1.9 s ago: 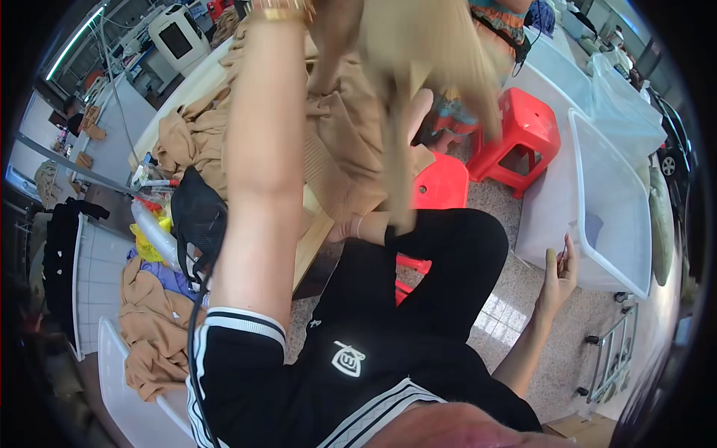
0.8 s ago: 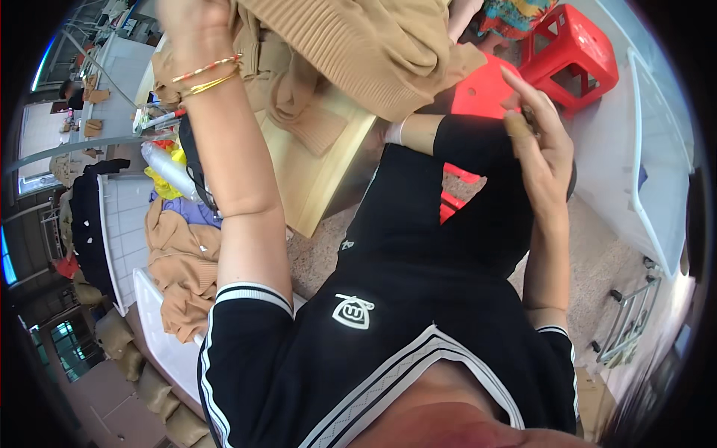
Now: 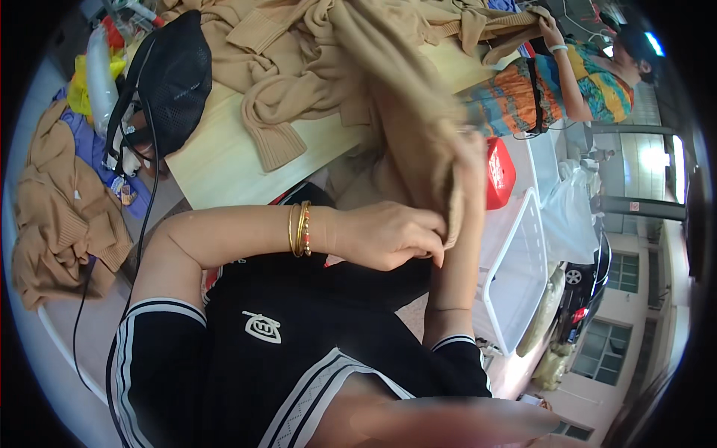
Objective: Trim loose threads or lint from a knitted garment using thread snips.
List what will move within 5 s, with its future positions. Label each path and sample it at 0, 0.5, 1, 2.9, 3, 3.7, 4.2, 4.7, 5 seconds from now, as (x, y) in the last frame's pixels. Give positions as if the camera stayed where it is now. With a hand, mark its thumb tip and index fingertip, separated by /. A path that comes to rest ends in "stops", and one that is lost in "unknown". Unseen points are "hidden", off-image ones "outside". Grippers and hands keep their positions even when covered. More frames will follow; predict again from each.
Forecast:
tan knitted cardigan: (409, 112) (523, 212) (422, 287) (406, 275) (412, 271) (408, 270) (418, 270) (422, 261) (396, 256)
metal thread snips: hidden hidden hidden (432, 224) (443, 229) (449, 218) (495, 233) (454, 221) (439, 217)
left hand: (421, 255)/(432, 260) (391, 86)/(378, 49) (383, 176)/(379, 173) (392, 227)/(407, 213) (390, 242)/(415, 223) (406, 246)/(404, 221) (443, 226)/(453, 218) (416, 228)/(416, 226) (394, 193)/(398, 185)
right hand: (444, 131)/(438, 118) (500, 101)/(495, 80) (479, 281)/(481, 274) (410, 221)/(416, 217) (447, 233)/(445, 227) (433, 208)/(433, 206) (483, 229)/(486, 223) (454, 225)/(451, 218) (433, 223)/(443, 201)

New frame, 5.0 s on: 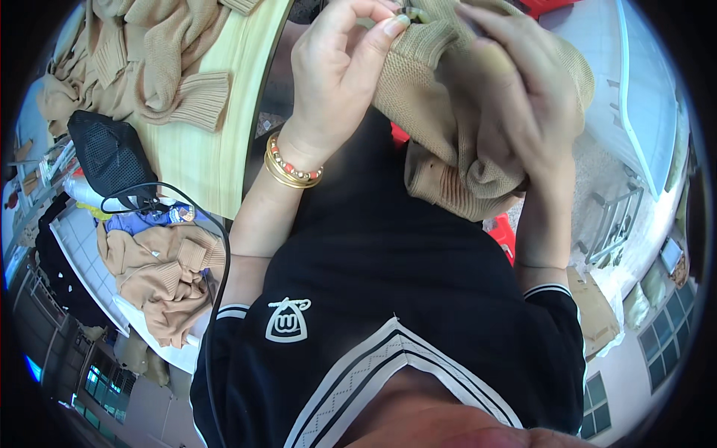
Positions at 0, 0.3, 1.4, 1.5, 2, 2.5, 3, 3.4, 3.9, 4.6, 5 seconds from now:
tan knitted cardigan: (448, 123) (449, 118) (474, 133) (481, 131) (501, 125) (519, 139) (511, 147) (512, 150) (514, 149) (514, 150) (519, 153)
metal thread snips: (476, 31) (453, 36) (531, 26) (548, 35) (582, 38) (611, 109) (589, 129) (586, 134) (586, 135) (585, 133) (586, 127)
left hand: (384, 30)/(381, 15) (379, 24)/(384, 14) outside outside (499, 60)/outside (548, 82)/(558, 70) (536, 75)/(541, 67) (522, 84)/(529, 71) (521, 76)/(530, 64) (521, 77)/(526, 66) (533, 82)/(534, 73)
right hand: (474, 46)/outside (459, 61)/(445, 14) (512, 43)/(502, 10) (541, 45)/(529, 7) (547, 12)/outside (586, 95)/(590, 73) (560, 108)/(572, 87) (552, 102)/(561, 87) (550, 106)/(559, 89) (550, 104)/(560, 87) (558, 120)/(577, 88)

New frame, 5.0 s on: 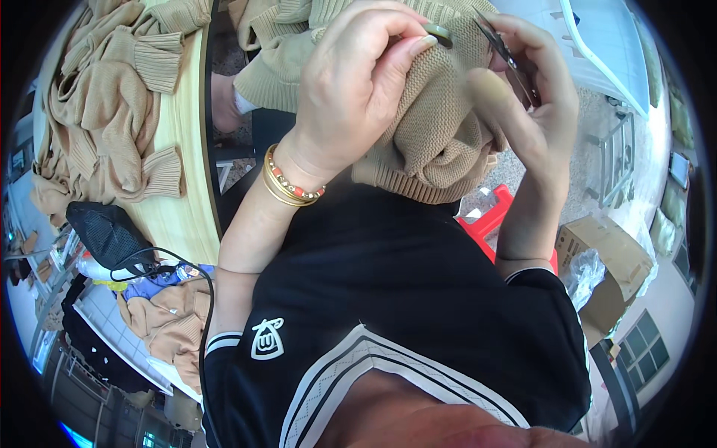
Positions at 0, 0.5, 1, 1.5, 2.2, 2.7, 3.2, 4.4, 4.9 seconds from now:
tan knitted cardigan: (435, 123) (430, 121) (430, 124) (427, 121) (424, 119) (416, 126) (437, 119) (450, 120) (463, 118)
metal thread snips: (510, 62) (475, 63) (472, 63) (455, 48) (454, 50) (469, 41) (579, 41) (516, 82) (525, 56)
left hand: (419, 43)/(416, 33) (395, 38)/(400, 26) (401, 37)/(405, 26) (396, 37)/(397, 24) (382, 33)/(388, 19) (371, 15)/(406, 5) (402, 47)/(436, 23) (457, 44)/(470, 32) (461, 58)/(457, 34)
right hand: (476, 69)/(480, 24) (473, 85)/(469, 37) (470, 84)/(471, 38) (460, 70)/(458, 28) (458, 69)/(455, 28) (472, 55)/(471, 20) (564, 37)/(558, 20) (490, 82)/(478, 42) (485, 48)/(480, 28)

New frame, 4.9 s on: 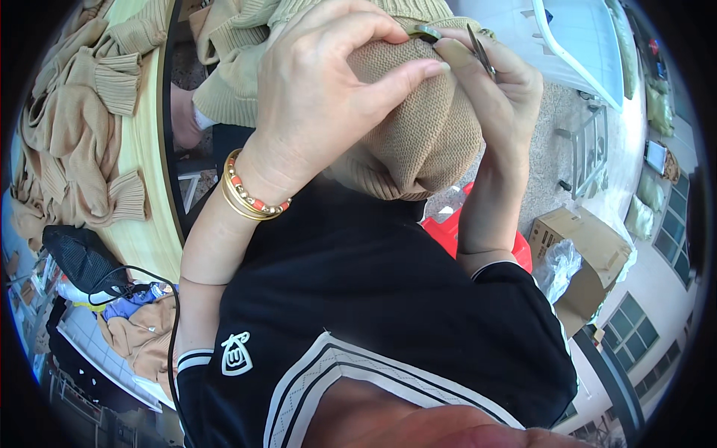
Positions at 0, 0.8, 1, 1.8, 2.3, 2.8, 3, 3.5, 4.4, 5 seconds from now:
tan knitted cardigan: (414, 123) (409, 119) (408, 122) (401, 121) (402, 120) (400, 118) (399, 117) (399, 115) (388, 116) (395, 111)
metal thread snips: (483, 54) (484, 37) (486, 36) (475, 33) (471, 54) (457, 52) (456, 49) (452, 42) (454, 39) (610, 74)
left hand: (411, 61)/(406, 35) (424, 64)/(432, 41) (418, 60)/(425, 39) (418, 13)/(411, 2) (415, 14)/(407, 3) unknown
right hand: (439, 48)/(434, 27) (455, 40)/(441, 26) (458, 42)/(445, 29) (454, 52)/(458, 11) (461, 82)/(467, 39) (449, 74)/(452, 37) unknown

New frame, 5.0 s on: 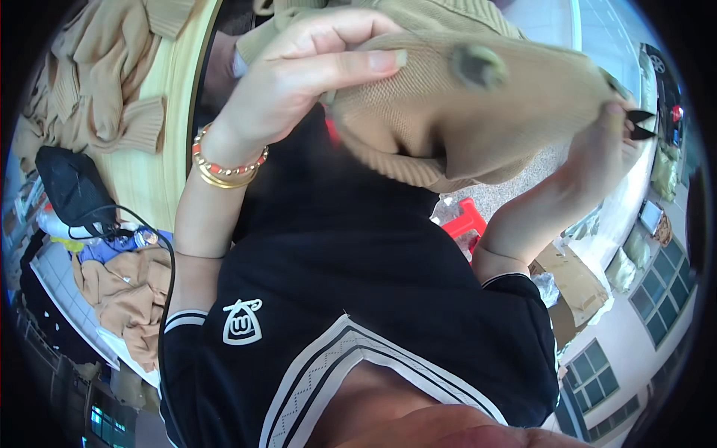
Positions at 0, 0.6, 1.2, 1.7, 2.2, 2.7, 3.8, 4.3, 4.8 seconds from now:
tan knitted cardigan: (459, 101) (452, 117) (439, 120) (451, 123) (450, 126) (459, 122) (428, 115) (423, 112) (396, 127)
metal thread snips: (635, 124) (534, 98) (512, 85) (513, 86) (515, 79) (504, 70) (511, 68) (517, 70) (522, 102)
left hand: (385, 55)/(409, 56) (449, 39)/(473, 13) (446, 41)/(456, 32) (465, 48)/(465, 39) (482, 50)/(487, 44) (477, 36)/(479, 28) (321, 55)/(337, 44) (353, 65)/(356, 47) (340, 86)/(364, 53)
right hand: (601, 99)/(605, 84) (503, 91)/(519, 55) (487, 75)/(491, 54) (483, 72)/(487, 53) (490, 73)/(500, 47) (499, 91)/(506, 56) (501, 79)/(510, 56) (507, 86)/(520, 60) (481, 101)/(503, 60)

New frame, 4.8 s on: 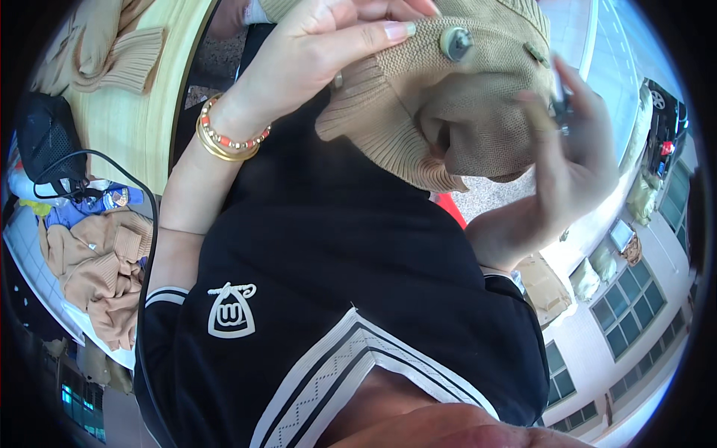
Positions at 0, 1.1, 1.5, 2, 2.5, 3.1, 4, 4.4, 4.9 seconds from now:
tan knitted cardigan: (448, 95) (445, 105) (440, 106) (427, 103) (426, 103) (423, 100) (405, 111) (405, 90) (406, 91)
metal thread snips: (559, 103) (510, 79) (519, 73) (477, 71) (475, 64) (488, 45) (447, 55) (413, 88) (397, 84)
left hand: (395, 40)/(433, 14) (439, 53)/(445, 39) (419, 39)/(434, 33) (413, 14)/(428, 20) (415, 24)/(427, 23) outside/(445, 0) (356, 55)/outside (351, 28)/outside (355, 20)/outside
right hand: (520, 92)/(550, 62) (475, 73)/(474, 33) (494, 79)/(509, 43) (475, 93)/(486, 50) (475, 85)/(484, 47) (477, 64)/(494, 35) (431, 57)/(437, 34) (406, 113)/(409, 67) (397, 107)/(401, 66)

